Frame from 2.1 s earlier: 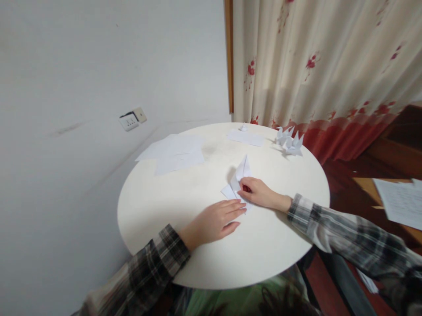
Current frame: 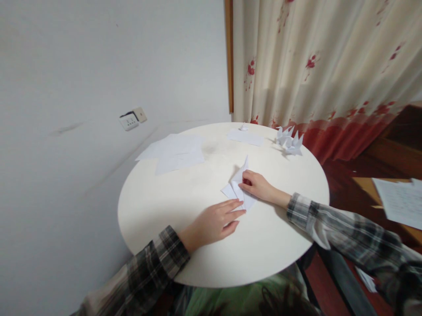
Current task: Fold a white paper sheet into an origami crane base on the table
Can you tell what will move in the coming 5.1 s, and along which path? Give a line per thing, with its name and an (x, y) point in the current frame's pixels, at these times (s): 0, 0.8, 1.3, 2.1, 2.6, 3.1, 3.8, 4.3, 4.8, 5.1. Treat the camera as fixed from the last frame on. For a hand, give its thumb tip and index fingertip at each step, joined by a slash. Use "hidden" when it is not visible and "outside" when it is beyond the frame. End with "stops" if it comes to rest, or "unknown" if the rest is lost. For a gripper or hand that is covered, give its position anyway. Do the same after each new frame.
left hand: (237, 222)/(247, 214) (236, 223)/(247, 214) (236, 223)/(246, 214) (239, 226)/(248, 216) (239, 226)/(248, 216) (240, 223)/(246, 210) (242, 221)/(244, 204) (241, 228)/(245, 214) (238, 206)/(238, 191) (236, 201)/(237, 191)

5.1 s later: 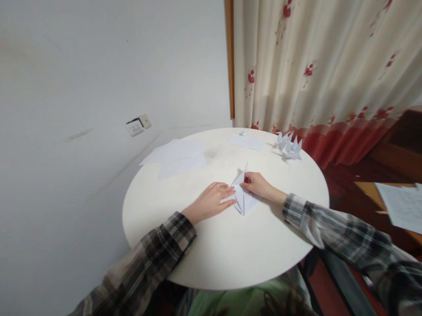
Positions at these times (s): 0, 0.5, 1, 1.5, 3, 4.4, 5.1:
left hand: (236, 202)/(237, 194) (240, 209)/(238, 198) (238, 209)/(239, 198) (243, 213)/(244, 195) (241, 234)/(254, 217) (242, 214)/(245, 199) (236, 209)/(238, 196)

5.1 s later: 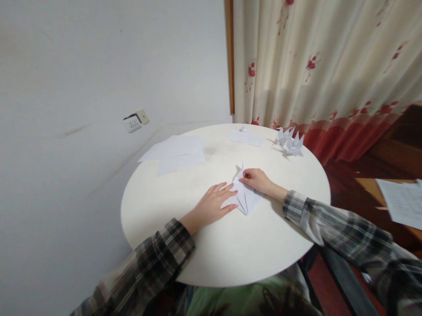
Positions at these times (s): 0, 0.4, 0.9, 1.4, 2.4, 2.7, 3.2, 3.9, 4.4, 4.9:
partly folded white origami paper: (243, 192) (242, 192) (246, 196) (246, 197) (247, 207) (249, 208) (252, 208) (252, 208) (238, 217) (225, 199)
left hand: (236, 206)/(238, 193) (236, 203)/(239, 194) (241, 206)/(242, 195) (239, 207)/(243, 194) (239, 217)/(246, 202) (239, 218)/(247, 203) (242, 221)/(249, 205) (242, 221)/(249, 205) (238, 220)/(243, 211) (224, 214)/(230, 207)
right hand: (240, 180)/(243, 182) (239, 179)/(243, 180) (240, 182)/(243, 183) (240, 182)/(244, 184) (235, 179)/(243, 191) (238, 179)/(243, 188) (242, 174)/(245, 183) (235, 180)/(243, 186) (236, 190)/(235, 187) (237, 204)/(234, 198)

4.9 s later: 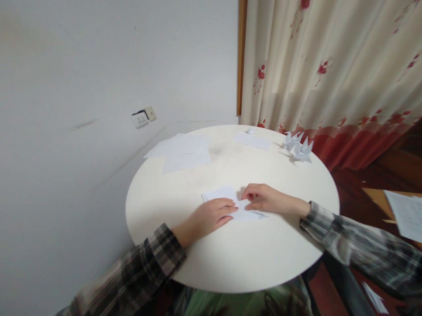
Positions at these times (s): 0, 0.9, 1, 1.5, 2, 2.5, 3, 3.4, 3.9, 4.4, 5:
partly folded white origami paper: (234, 203) (231, 197) (230, 195) (229, 193) (228, 193) (235, 201) (238, 203) (242, 207) (241, 204) (237, 223) (243, 242)
left hand: (233, 219)/(238, 212) (229, 212)/(238, 206) (228, 209)/(237, 203) unknown
right hand: (247, 210)/(244, 202) (255, 210)/(250, 202) (257, 207)/(253, 200) (259, 203)/(257, 206) (258, 202)/(254, 203) (264, 211)/(247, 208) (255, 204)/(253, 203) (260, 216)/(261, 209) (262, 214)/(263, 211) (260, 193)/(257, 192) (261, 211)/(249, 209)

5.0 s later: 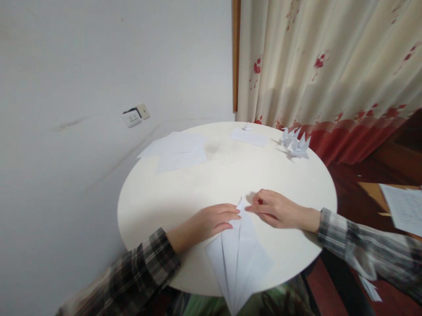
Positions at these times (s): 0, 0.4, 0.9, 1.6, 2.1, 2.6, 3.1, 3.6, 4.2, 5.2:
partly folded white origami paper: (239, 248) (242, 255) (245, 257) stops
left hand: (234, 227)/(243, 220) (235, 232)/(246, 214) (236, 234)/(248, 216) (236, 233)/(245, 215) (236, 232)/(244, 216) (237, 234)/(245, 217) (236, 235)/(244, 217) stops

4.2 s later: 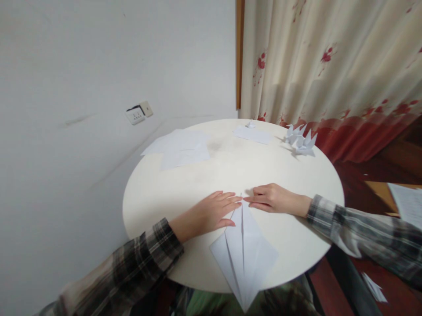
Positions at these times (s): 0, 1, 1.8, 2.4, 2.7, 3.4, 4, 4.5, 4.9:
partly folded white origami paper: (243, 248) (243, 248) (243, 249) (243, 250) (243, 246) (246, 230) stops
left hand: (236, 227)/(243, 207) (235, 228)/(242, 207) (235, 227)/(241, 208) (235, 230)/(241, 208) (235, 223)/(242, 205) (237, 216)/(241, 193) (236, 224)/(238, 209) (234, 227)/(232, 216) (235, 205)/(236, 197)

